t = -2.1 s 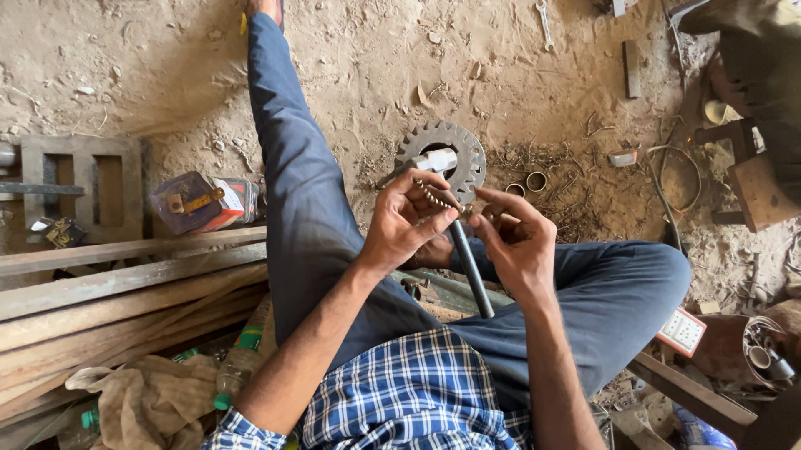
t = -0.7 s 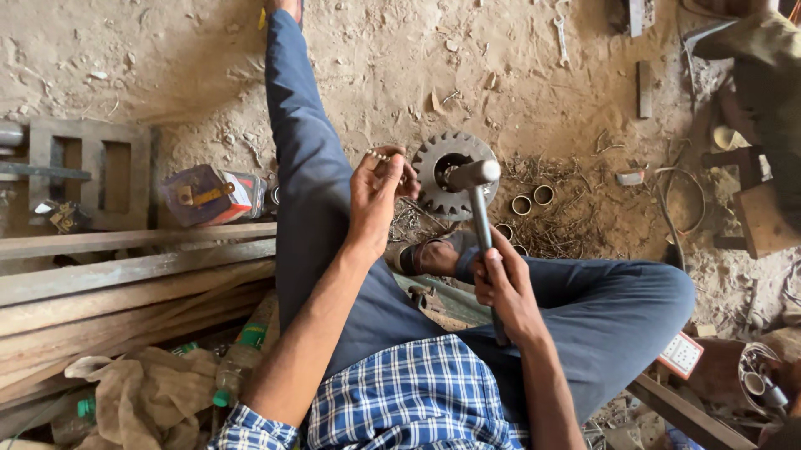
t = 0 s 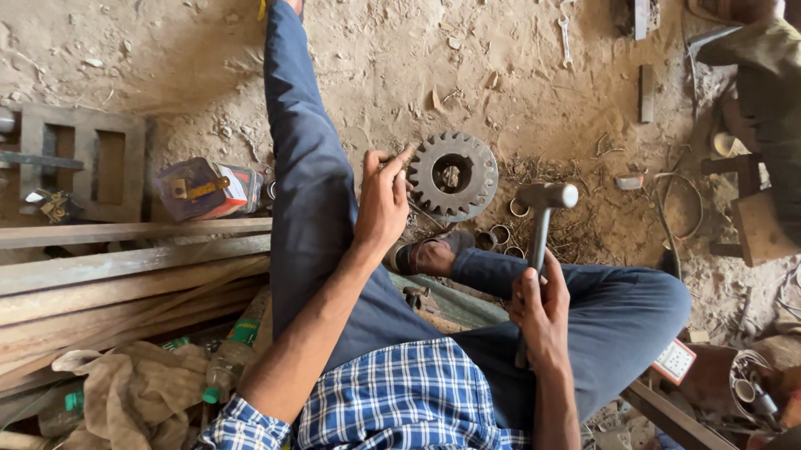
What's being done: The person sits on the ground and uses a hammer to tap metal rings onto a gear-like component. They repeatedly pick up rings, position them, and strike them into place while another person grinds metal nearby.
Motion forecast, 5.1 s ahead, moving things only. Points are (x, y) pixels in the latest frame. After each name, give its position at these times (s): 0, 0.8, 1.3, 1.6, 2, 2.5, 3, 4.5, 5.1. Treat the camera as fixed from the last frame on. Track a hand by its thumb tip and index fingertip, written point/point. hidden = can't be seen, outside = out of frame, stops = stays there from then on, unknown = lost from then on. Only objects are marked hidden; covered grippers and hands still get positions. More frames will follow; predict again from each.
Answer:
steel hammer: (539, 238) (475, 193) (455, 188) (464, 188) (477, 182) (455, 181) (450, 194) (475, 180) (449, 193)
small metal bearing cage strip: (396, 159) (410, 171) (406, 175) (405, 171) (411, 171) (408, 173) (403, 170) (406, 169) (402, 175)
left hand: (404, 170)/(411, 146) (417, 177)/(413, 164) (416, 177)/(407, 157) (414, 179)/(406, 157) (414, 176)/(404, 159) (415, 176)/(404, 159) (416, 175)/(405, 157) (412, 173)/(407, 161) (415, 174)/(408, 165)
right hand: (527, 271)/(533, 244) (477, 225)/(484, 185) (467, 224)/(463, 183) (475, 222)/(474, 180) (488, 216)/(490, 174) (469, 210)/(467, 167) (458, 224)/(459, 180) (485, 218)/(492, 175) (463, 227)/(462, 183)

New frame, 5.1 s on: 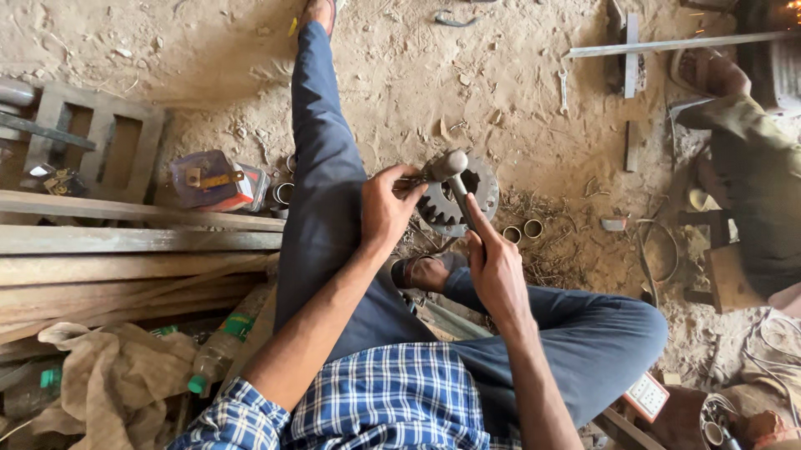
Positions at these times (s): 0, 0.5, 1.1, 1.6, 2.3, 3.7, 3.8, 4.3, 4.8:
steel hammer: (462, 200) (490, 198) (508, 182) (516, 180) (465, 195) (507, 184) (512, 185) (500, 199) (507, 208)
small metal bearing cage strip: (414, 181) (423, 177) (427, 175) (414, 176) (414, 178) (416, 169) stops
left hand: (427, 182)/(421, 173) (428, 179)/(424, 170) (426, 174)/(424, 173) (408, 168)/(416, 172) (414, 170)/(419, 174) (413, 167)/(417, 168) (419, 171)/(419, 167) (412, 171)/(416, 157) (419, 168)/(422, 159)
right hand: (470, 234)/(474, 192) (494, 235)/(504, 196) (509, 219)/(524, 176) (515, 218)/(534, 177) (470, 229)/(476, 184) (507, 221)/(523, 179) (511, 222)/(527, 180) (503, 239)/(517, 197) (506, 243)/(522, 206)

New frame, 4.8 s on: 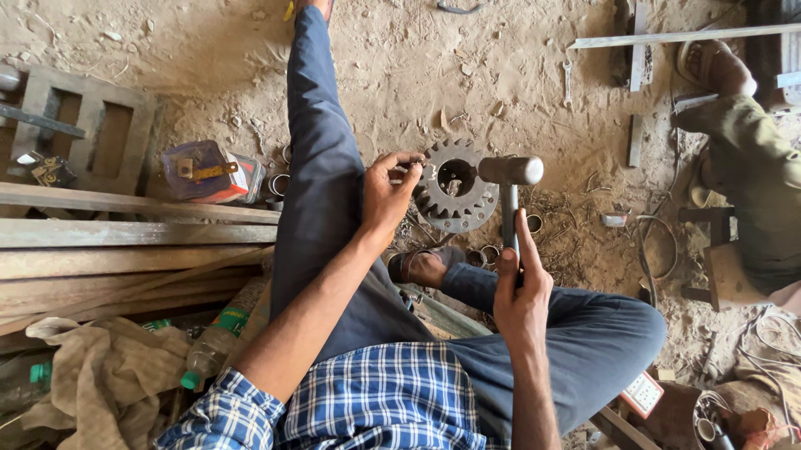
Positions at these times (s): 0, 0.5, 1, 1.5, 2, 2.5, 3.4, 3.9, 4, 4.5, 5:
steel hammer: (509, 211) (466, 200) (455, 196) (467, 191) (498, 192) (461, 193) (477, 190) (481, 182) (455, 180) (473, 174) (479, 169)
small metal bearing cage strip: (413, 167) (408, 172) (413, 181) (419, 178) stops
left hand: (420, 166)/(423, 157) (421, 168)/(425, 157) (429, 188)/(408, 159) stops
right hand: (507, 247)/(525, 209) (473, 239)/(478, 196) (465, 237)/(468, 195) (472, 230)/(476, 186) (499, 230)/(509, 190) (474, 238)/(471, 198) (480, 232)/(487, 187) (486, 221)/(493, 181) (468, 216)/(464, 180) (487, 212)/(484, 170) (494, 211)/(491, 169)

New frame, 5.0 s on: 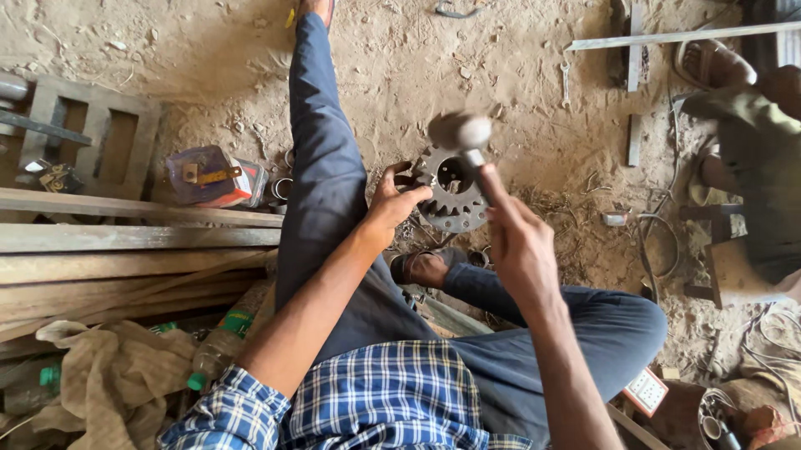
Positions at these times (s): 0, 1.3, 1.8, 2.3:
steel hammer: (476, 165) (471, 202) (523, 205) (523, 205)
small metal bearing cage strip: (421, 180) (391, 172) (476, 214) (486, 233)
left hand: (427, 192)/(409, 164) (401, 161)/(401, 162) (472, 207)/(474, 202) (477, 235)/(479, 226)
right hand: (491, 206)/(487, 164) (503, 239)/(515, 200) (502, 242)/(532, 211) (506, 259)/(511, 246)

